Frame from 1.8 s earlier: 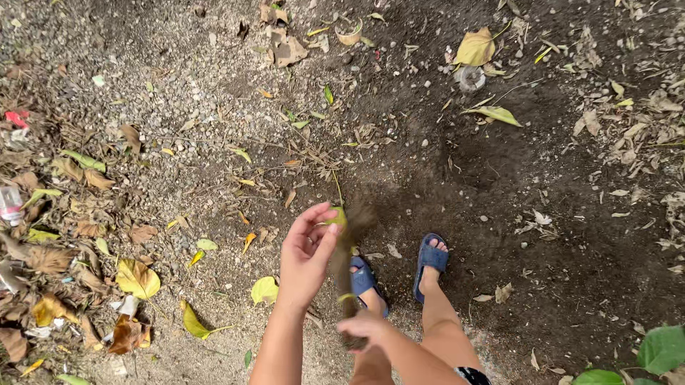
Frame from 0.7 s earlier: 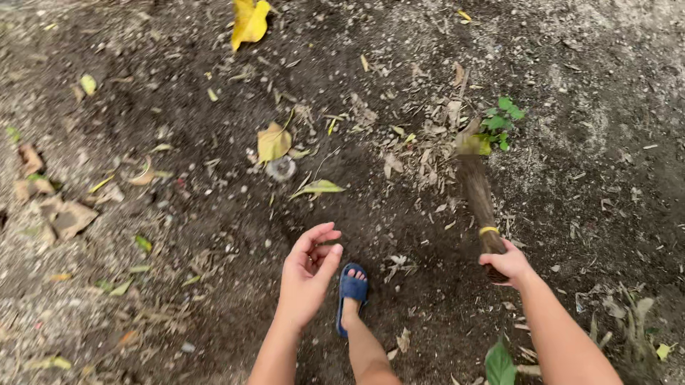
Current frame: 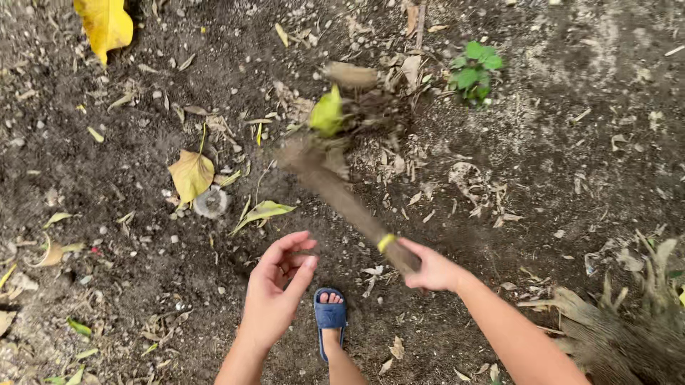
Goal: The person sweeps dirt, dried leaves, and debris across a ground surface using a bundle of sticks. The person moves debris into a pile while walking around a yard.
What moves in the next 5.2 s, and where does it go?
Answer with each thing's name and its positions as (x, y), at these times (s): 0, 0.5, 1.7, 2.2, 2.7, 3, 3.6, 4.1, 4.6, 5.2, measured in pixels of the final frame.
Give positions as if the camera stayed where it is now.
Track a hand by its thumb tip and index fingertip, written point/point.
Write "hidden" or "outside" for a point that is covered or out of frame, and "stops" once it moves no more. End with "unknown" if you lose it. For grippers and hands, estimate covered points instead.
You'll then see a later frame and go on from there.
stick broom with yellow band: (351, 210) (406, 175) (547, 266) (352, 234) (260, 243) (298, 207) (491, 104) (429, 63) (348, 124) (313, 102)
lime green leaf: (327, 111) (241, 179) (241, 179) (241, 179) (143, 200) outside (69, 200) stops
tan-yellow leaf: (192, 175) (192, 175) (192, 175) (192, 175) (192, 175) (138, 184) (150, 163) stops
flat dry brown leaf: (351, 75) (118, 77) stops
left hand: (313, 266)/(306, 235) (328, 239)/(322, 206) (367, 260)/(362, 226) (320, 252)/(314, 219) (220, 268)/(184, 227) (141, 272)/(51, 216) (295, 97)/(253, 60) (336, 30)/outside (334, 22)/outside (314, 44)/(274, 19)
right hand: (411, 284)/(400, 240) (410, 238)/(417, 213) (512, 307)/(521, 292) (407, 335)/(406, 284) (294, 311)/(301, 270) (362, 292)/(359, 277) (480, 155)/(501, 141) (493, 137)/(485, 99) (463, 180)/(438, 136) (394, 150)/(384, 114)

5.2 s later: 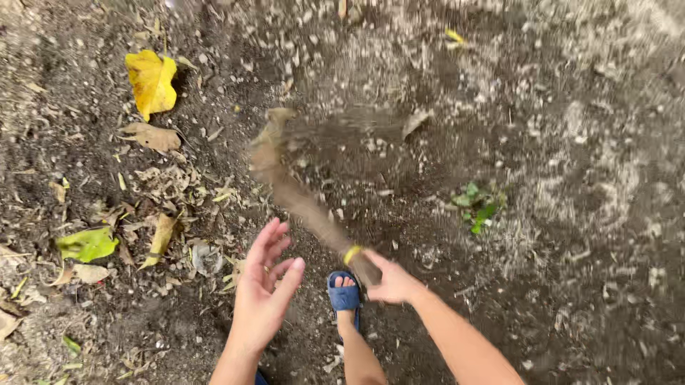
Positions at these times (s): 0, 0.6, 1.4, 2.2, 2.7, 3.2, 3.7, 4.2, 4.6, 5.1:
stick broom with yellow band: (316, 219) (359, 185) (186, 292) (156, 375) (288, 352) (210, 334) outside (253, 306) outside outside
clear plastic cup: (207, 258) (207, 258) (207, 258) (207, 258) (207, 258) (207, 258) (207, 258) (207, 258) outside outside
tan-yellow leaf: (161, 237) (161, 237) (137, 249) outside stops
long narrow pale green leaf: (260, 276) (260, 276) (260, 276) (260, 276) (260, 276) outside outside outside hidden hidden
left hand: (298, 265)/(275, 222) (262, 267)/(235, 228) outside outside outside outside outside outside outside outside
right hand: (373, 289)/(377, 244) (377, 252)/(382, 221) (212, 360)/(226, 314) outside outside outside outside (272, 378)/(291, 347) outside outside

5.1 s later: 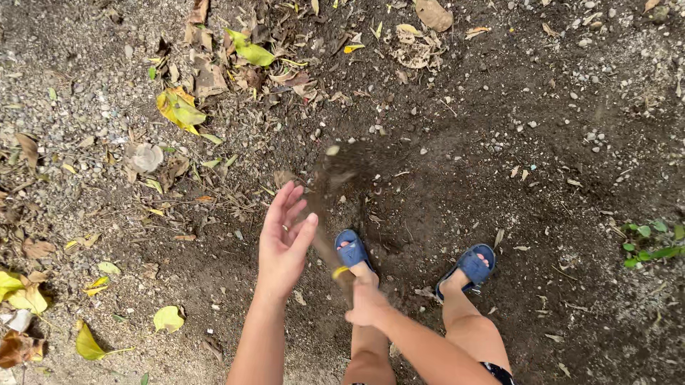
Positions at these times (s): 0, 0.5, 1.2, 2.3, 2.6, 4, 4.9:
stick broom with yellow band: (324, 244) (491, 149) (354, 126) outside (426, 16) (138, 115) (143, 177)
clear plastic cup: (146, 157) (146, 157) (146, 157) (146, 157) (146, 157) (98, 180) (95, 209)
large bright yellow leaf: outside outside outside outside outside outside (6, 186)
lime green leaf: (250, 50) (250, 50) (250, 50) (250, 50) (250, 50) (32, 146) (9, 149)
tan-yellow leaf: (180, 109) (180, 109) (180, 109) (180, 109) (180, 109) (76, 139) (35, 130)
flat dry brown leaf: (432, 14) (432, 14) (432, 14) (432, 14) (386, 16) hidden hidden
left hand: (314, 219)/(290, 184) (273, 222)/(245, 188) (267, 144)/(239, 104) outside outside (27, 121)/outside (46, 110)/(25, 82)
right hand: (353, 315)/(363, 287) (465, 212)/(490, 206) (438, 204)/(446, 185) (575, 32)/outside (442, 77)/(450, 61) (219, 159)/(209, 123) (225, 218)/(217, 181)

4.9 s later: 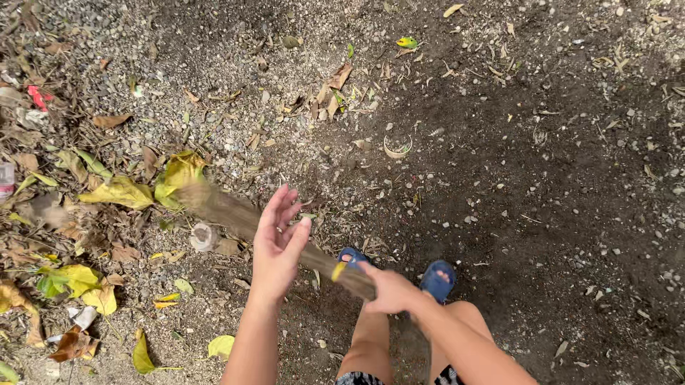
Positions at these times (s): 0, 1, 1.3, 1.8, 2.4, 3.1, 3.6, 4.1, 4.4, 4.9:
stick broom with yellow band: (294, 246) (448, 266) (225, 302) (435, 322) (331, 311) (169, 369) (250, 322) (256, 277) (448, 252) (348, 212)
clear plastic cup: (203, 236) (203, 236) (190, 265) (137, 329) (80, 315) (117, 261) stops
left hand: (307, 224)/(284, 187) (274, 370)/(249, 334) outside/(178, 359) outside/(171, 360) outside/(156, 384) outside outside outside/(107, 349) (189, 326)/(174, 284) (246, 237)/(228, 202)
right hand: (369, 308)/(359, 263) (427, 315)/(443, 298) (252, 376)/(263, 328) (403, 368)/(416, 371) outside/(367, 372) outside/(240, 382) (241, 376)/(249, 361) (312, 354)/(315, 340) (410, 284)/(418, 290) (390, 285)/(388, 266)

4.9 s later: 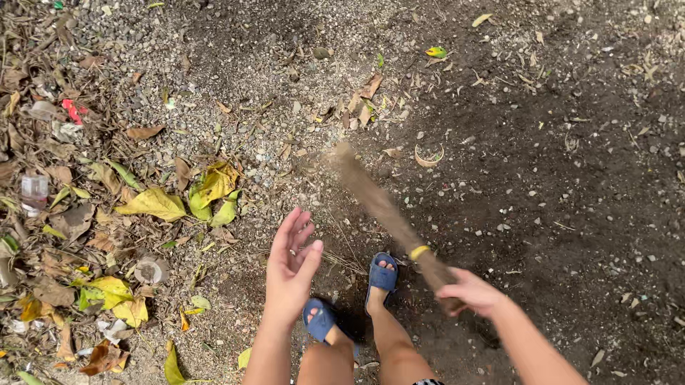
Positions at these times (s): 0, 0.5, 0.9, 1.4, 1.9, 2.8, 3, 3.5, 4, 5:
stick broom with yellow band: (392, 219) (395, 143) (255, 195) (584, 53) (374, 107) (237, 138) (294, 59) (157, 142) (282, 121) (178, 250)
lime green leaf: (200, 201) (200, 201) (200, 201) (200, 201) (200, 201) (200, 201) (200, 201) (200, 201) (200, 201) (192, 182)
left hand: (318, 246)/(297, 211) (281, 219)/(259, 190) (245, 158)/(222, 128) (339, 69)/(319, 45) (388, 28)/(366, 8) (255, 100)/(226, 91) (191, 145)/(165, 136) (117, 200)/(95, 190) (126, 190)/(104, 169) (68, 330)/(57, 300)
right hand: (441, 293)/(434, 274) (383, 188)/(391, 180) (334, 225)/(318, 211) (576, 101)/(587, 96) (444, 150)/(428, 123) (311, 157)/(302, 137) (359, 96)/(350, 64) (207, 169)/(207, 154) (322, 165)/(324, 168) (173, 306)/(188, 285)

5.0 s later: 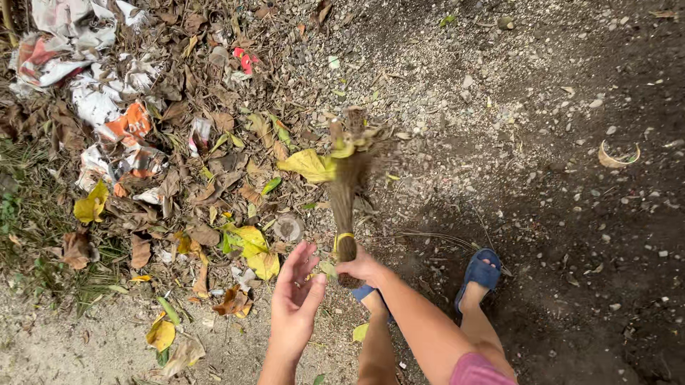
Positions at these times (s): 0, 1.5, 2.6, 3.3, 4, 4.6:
stick broom with yellow band: (342, 214) (454, 276) (206, 357) outside outside outside
large bright yellow leaf: (307, 165) (247, 212) stops
round pale yellow-green leaf: (360, 333) (360, 333) (360, 333) (290, 323) (93, 293) (93, 293)
left hand: (323, 277)/(303, 243) (312, 341)/(304, 296) outside outside outside outside
right hand: (338, 269)/(346, 251) (474, 375)/(498, 349) outside outside outside outside

